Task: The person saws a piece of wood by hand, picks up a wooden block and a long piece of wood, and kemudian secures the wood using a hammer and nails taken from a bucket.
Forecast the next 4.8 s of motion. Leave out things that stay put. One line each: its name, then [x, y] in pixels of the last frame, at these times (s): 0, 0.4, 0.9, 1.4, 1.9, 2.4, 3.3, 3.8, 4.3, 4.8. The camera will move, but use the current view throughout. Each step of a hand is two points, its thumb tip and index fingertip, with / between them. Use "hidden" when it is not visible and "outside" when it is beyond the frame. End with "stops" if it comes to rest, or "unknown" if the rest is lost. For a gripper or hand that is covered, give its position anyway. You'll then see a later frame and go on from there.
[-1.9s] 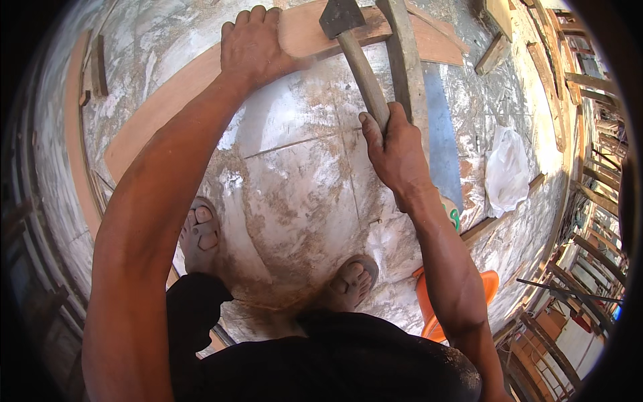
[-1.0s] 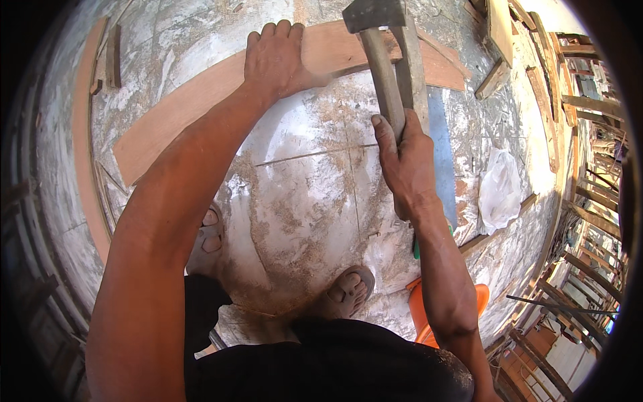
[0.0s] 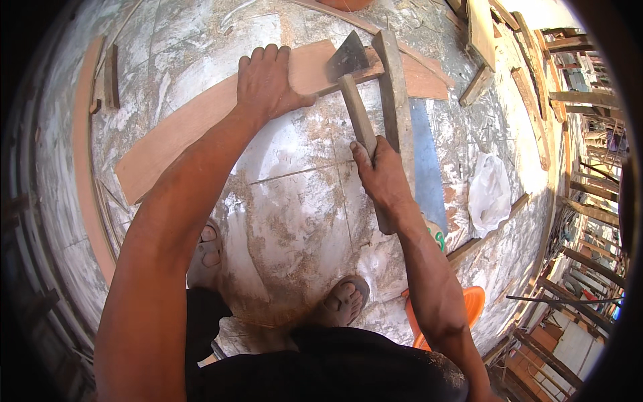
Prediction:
hatchet with wooden handle: [357, 111] [364, 112] [397, 138] [386, 154] [405, 158] [402, 160] [326, 143] [307, 131] [288, 114] [329, 133]
small metal nail: hidden hidden hidden [332, 206] [341, 198] [293, 128] [251, 101] [254, 97] [253, 99] [252, 102]
left hand: [311, 100]/[284, 58] [307, 99]/[282, 57] [347, 142]/[345, 164] [296, 165]/[326, 190] [317, 178]/[338, 194] [289, 135]/[288, 131] [250, 104]/[246, 102] [253, 102]/[251, 100] [254, 104]/[251, 101] [223, 129]/[192, 83]
right hand: [356, 146]/[370, 151] [359, 144]/[363, 157] [346, 192]/[361, 184] [337, 215]/[353, 199] [354, 204]/[364, 196] [356, 201]/[367, 194] [319, 196]/[334, 187] [308, 179]/[326, 168] [300, 171]/[317, 146] [329, 179]/[343, 169]

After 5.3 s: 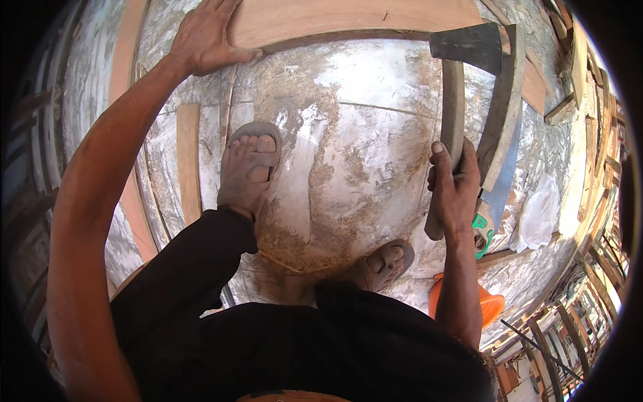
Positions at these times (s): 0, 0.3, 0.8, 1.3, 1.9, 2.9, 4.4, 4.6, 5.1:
hatchet with wooden handle: [453, 100] [439, 88] [434, 44] [499, 47] [420, 51] [415, 63] [408, 110] [427, 111] [433, 110]
small metal nail: hidden hidden hidden hidden hidden hidden hidden [368, 172] [379, 160]
left hand: [249, 54]/outside [248, 54]/[233, 1] [250, 59]/[235, 3] [248, 60]/[234, 4] [250, 60]/[234, 4] [246, 62]/[230, 9] [334, 140]/[353, 156] [343, 133]/[365, 143] [375, 150]/[381, 151]
right hand: [436, 143]/[439, 146] [427, 133]/[435, 129] [429, 102]/[449, 83] [459, 101]/[483, 86] [425, 94]/[440, 84] [413, 104]/[428, 107] [367, 178]/[386, 162] [380, 178]/[399, 160] [373, 172]/[389, 155]

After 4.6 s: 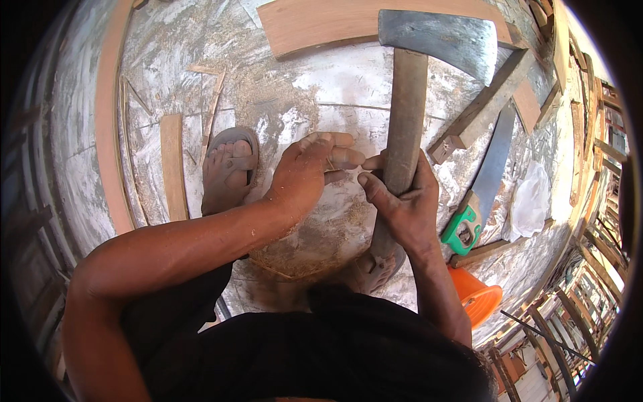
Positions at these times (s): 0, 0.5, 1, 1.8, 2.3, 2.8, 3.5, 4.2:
hatchet with wooden handle: [407, 106] [411, 104] [390, 102] [349, 67] [338, 71] [386, 80] [366, 38] [364, 39]
small metal nail: [352, 171] [362, 158] [275, 32] [293, 41] stops
left hand: [324, 134]/[348, 142] [356, 148]/[364, 149] [274, 38]/[274, 33] [289, 47]/[288, 41] [290, 52]/[288, 44] [294, 64]/outside [294, 61]/outside [291, 63]/[274, 3]
right hand: [363, 176]/[382, 156] [356, 170]/[372, 153] [352, 168]/[366, 154] [350, 127]/[371, 79] [346, 125]/[356, 70] [380, 129]/[398, 98] [361, 113]/[379, 63] [356, 116]/[378, 60]

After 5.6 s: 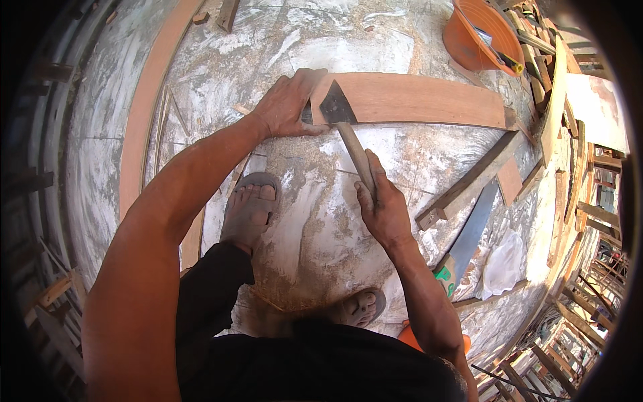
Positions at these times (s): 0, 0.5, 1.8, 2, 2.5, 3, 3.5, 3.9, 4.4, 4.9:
hatchet with wooden handle: [355, 151] [361, 140] [367, 244] [361, 262] stops
left hand: [321, 129]/[324, 70] [318, 130]/[315, 71] [367, 191]/[400, 163] [356, 206]/[380, 179] [354, 198]/[371, 175] [355, 214]/[372, 193] [352, 209]/[369, 188] [351, 215]/[367, 189] stops
right hand: [358, 188]/[372, 149] [362, 189]/[382, 147] [368, 291]/[376, 286] [430, 342]/[428, 344] [398, 345]/[393, 345] [398, 344]/[393, 345] [395, 344]/[392, 346] [394, 344]/[390, 345] stops

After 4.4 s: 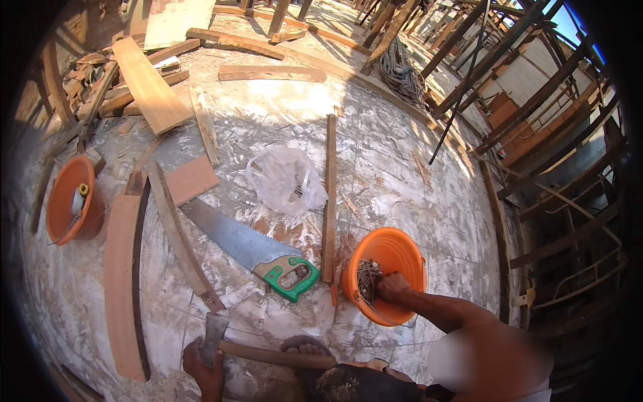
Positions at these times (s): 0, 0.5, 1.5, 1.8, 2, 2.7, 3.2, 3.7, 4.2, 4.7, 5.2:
hatchet with wooden handle: [256, 354] [256, 354] [256, 354] [256, 354] [256, 354] [256, 354] [256, 354] [265, 352] [235, 355] [252, 344] [163, 305]
small metal nail: hidden hidden hidden hidden hidden hidden hidden hidden [306, 310] [112, 299] [102, 306]
left hand: [219, 356]/[198, 342] [220, 356]/[199, 340] [248, 349]/[239, 336] [256, 348]/[246, 334] [252, 350]/[243, 336] [252, 352]/[243, 339] [253, 350]/[244, 337] [266, 346]/[254, 333] [296, 323]/[293, 311] [116, 307]/[116, 307] [105, 309]/[107, 312]
right hand: [383, 288]/[386, 291] [383, 292]/[385, 291] [387, 286]/[384, 274] [381, 288]/[372, 278] [378, 288]/[370, 277] [367, 280]/[363, 274] [360, 272]/[358, 268] [370, 271]/[372, 269] [312, 313]/[316, 312] [278, 361]/[274, 342] [201, 327]/[183, 294]

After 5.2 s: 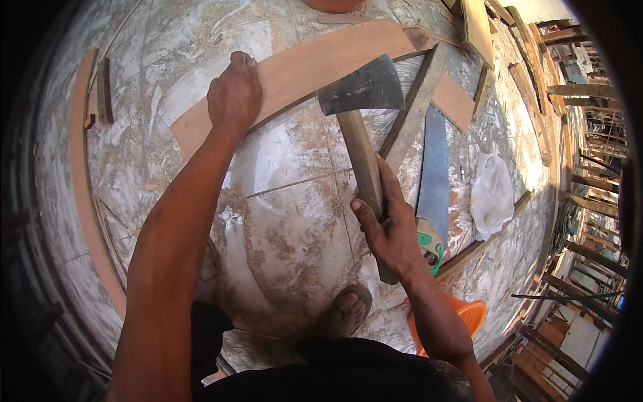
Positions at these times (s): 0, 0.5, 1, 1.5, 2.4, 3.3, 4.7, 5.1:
hatchet with wooden handle: [360, 151] [375, 110] [349, 224] [342, 221] [328, 126] [320, 121] [309, 119] [306, 115]
small metal nail: [248, 56] [250, 56] [278, 86] [281, 90] hidden [274, 95] hidden hidden
left hand: [254, 61]/[246, 66] [256, 58]/[248, 55] [273, 92]/[266, 87] [279, 99]/[272, 95] [277, 104]/[271, 102] [267, 124]/[232, 69] [275, 124]/[245, 70] [267, 121]/[237, 68]
right hand: [357, 209]/[380, 166] [364, 156]/[395, 115] [344, 265]/[365, 229] [339, 263]/[352, 234] [325, 190]/[349, 139] [324, 182]/[349, 128] [320, 168]/[334, 145] [316, 167]/[332, 155]

